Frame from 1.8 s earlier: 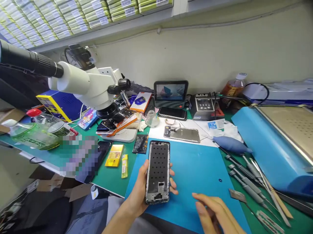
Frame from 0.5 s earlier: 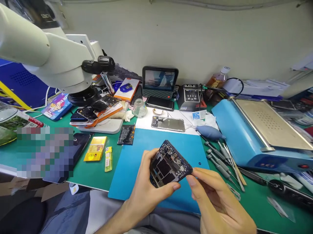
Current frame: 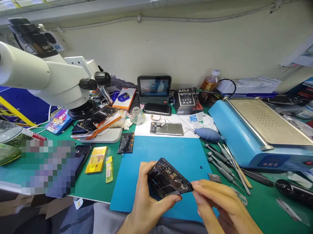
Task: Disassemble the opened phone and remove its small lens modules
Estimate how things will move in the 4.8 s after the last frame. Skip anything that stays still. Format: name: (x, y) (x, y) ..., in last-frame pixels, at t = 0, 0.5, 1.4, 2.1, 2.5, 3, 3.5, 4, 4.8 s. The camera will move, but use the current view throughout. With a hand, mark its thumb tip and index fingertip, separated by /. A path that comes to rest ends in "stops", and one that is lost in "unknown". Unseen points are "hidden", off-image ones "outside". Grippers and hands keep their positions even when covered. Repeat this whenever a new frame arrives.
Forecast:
opened phone chassis: (169, 179) (172, 178) (170, 187) (169, 197) (168, 188) (168, 181) (168, 176) (168, 176) (158, 164)
left hand: (175, 192)/(159, 165) (174, 191)/(163, 163) (165, 182)/(162, 174) (166, 191)/(161, 185) (165, 182)/(160, 177) (165, 176)/(161, 172) (164, 174)/(159, 172) (163, 174)/(159, 173) (156, 159)/(150, 155)

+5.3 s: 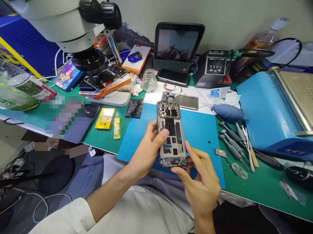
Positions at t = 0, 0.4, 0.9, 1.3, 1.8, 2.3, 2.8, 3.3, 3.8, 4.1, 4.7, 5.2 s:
opened phone chassis: (171, 135) (170, 133) (167, 134) (172, 140) (175, 141) (172, 139) (169, 136) (165, 134) (167, 136) (165, 138) (167, 142) (167, 140)
left hand: (170, 125)/(166, 122) (156, 118)/(184, 130) (152, 121)/(184, 129) (157, 124)/(193, 134) (156, 123)/(195, 136) (155, 121)/(192, 137) (154, 124)/(184, 134) (152, 126)/(174, 132) (153, 127)/(176, 130) (149, 125)/(185, 148) (151, 130)/(185, 156) (152, 130)/(182, 156)
right hand: (172, 163)/(188, 142) (169, 160)/(186, 141) (179, 165)/(183, 160) (182, 166)/(188, 167) (183, 175)/(199, 174) (181, 172)/(193, 170) (171, 172)/(175, 160) (162, 167)/(164, 160) (185, 144)/(185, 136) (183, 127)/(186, 121) (186, 133)/(189, 126) (186, 134)/(189, 126)

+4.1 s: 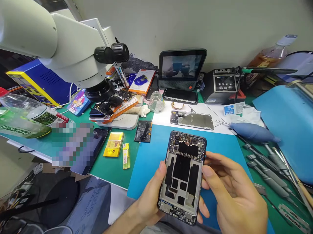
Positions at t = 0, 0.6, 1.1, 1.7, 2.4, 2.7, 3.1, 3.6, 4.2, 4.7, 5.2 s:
opened phone chassis: (182, 176) (186, 180) (185, 178) (187, 179) (198, 184) (202, 190) (197, 189) (192, 184) (192, 181) (190, 179) (189, 177)
left hand: (162, 159)/(210, 189) (163, 162)/(211, 199) (164, 162)/(207, 201) (163, 163)/(211, 205) (195, 224)/(191, 178) (197, 217)/(194, 180) (185, 200)/(191, 182) (172, 175)/(188, 188) (183, 179)/(193, 182) (182, 178)/(193, 180) (181, 178)/(193, 178)
right hand: (203, 164)/(205, 153) (209, 170)/(210, 160) (209, 172)/(211, 161) (216, 176)/(215, 166) (253, 187)/(248, 169) (254, 208)/(278, 211) (249, 211)/(257, 214) (232, 195)/(236, 196) (227, 191)/(229, 198) (222, 187)/(222, 194) (219, 184)/(218, 192)

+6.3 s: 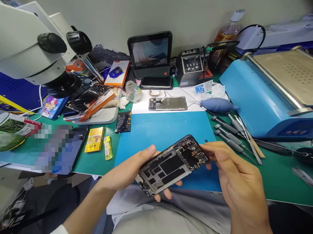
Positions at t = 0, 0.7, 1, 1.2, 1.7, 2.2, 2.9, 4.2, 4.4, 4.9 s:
opened phone chassis: (170, 166) (165, 158) (165, 158) (164, 159) (163, 159) (163, 159) (165, 158) (165, 155) (164, 153) (166, 153)
left hand: (159, 142)/(183, 168) (158, 143)/(158, 147) (158, 142)/(158, 149) (157, 143)/(159, 150) (156, 142)/(158, 149) (157, 142)/(158, 148) (157, 142)/(160, 149) (152, 138)/(156, 139) (152, 136)/(154, 135) (154, 137)/(156, 139)
right hand: (216, 149)/(202, 145) (195, 146)/(190, 145) (192, 146)/(189, 145) (193, 148)/(190, 147) (189, 147)/(189, 146) (188, 148)/(189, 147) (189, 146)/(194, 143) (193, 144)/(193, 145) (196, 144)/(194, 146) (198, 143)/(194, 144)

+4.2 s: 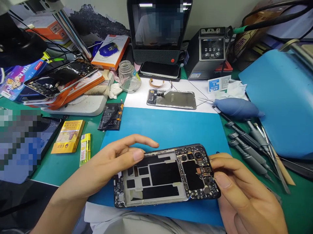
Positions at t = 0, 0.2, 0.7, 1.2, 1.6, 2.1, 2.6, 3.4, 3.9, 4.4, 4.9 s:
opened phone chassis: (165, 176) (165, 173) (167, 173) (167, 174) (167, 173) (166, 172) (163, 168) (164, 168) (165, 174) (164, 184) (163, 185)
left hand: (148, 148)/(153, 146) (148, 146)/(150, 141) (150, 147)/(154, 148) (149, 147)/(155, 147) (147, 146)/(155, 146) (146, 145)/(154, 143) (150, 149)/(157, 143) (156, 153)/(158, 146) (160, 165)/(160, 153) (165, 177)/(169, 159) (162, 184)/(168, 161)
right hand: (211, 164)/(207, 164) (217, 166)/(211, 167) (220, 165)/(212, 164) (216, 163)/(207, 162) (217, 164)/(208, 161) (215, 166)/(207, 161) (233, 169)/(227, 158) (220, 166)/(209, 159) (208, 166)/(205, 160) (204, 164)/(202, 158) (210, 167)/(206, 160)

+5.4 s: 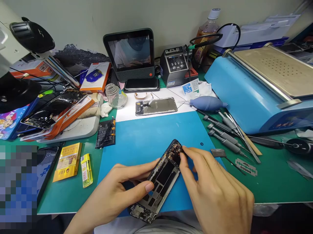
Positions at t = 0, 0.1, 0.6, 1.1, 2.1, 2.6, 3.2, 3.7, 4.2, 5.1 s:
opened phone chassis: (158, 181) (158, 181) (158, 181) (158, 180) (157, 181) (156, 181) (158, 179) (159, 179) (155, 173) (149, 167)
small black lens module: hidden hidden hidden hidden hidden hidden (182, 150) (185, 150) (186, 124) (128, 123)
left hand: (156, 181)/(160, 159) (155, 180)/(161, 159) (156, 182)/(161, 158) (154, 180)/(160, 159) (155, 178)/(160, 156) (154, 178)/(159, 157) (154, 178)/(158, 158) (155, 177)/(160, 157) (145, 161)/(152, 144) (145, 159)/(154, 144)
right hand: (185, 153)/(184, 150) (184, 153)/(183, 150) (182, 154)/(182, 150) (185, 153)/(185, 150) (182, 153)/(182, 151) (179, 154)/(181, 152) (187, 153)/(184, 151) (190, 149)/(186, 151) (183, 117)/(186, 124) (125, 125)/(130, 119)

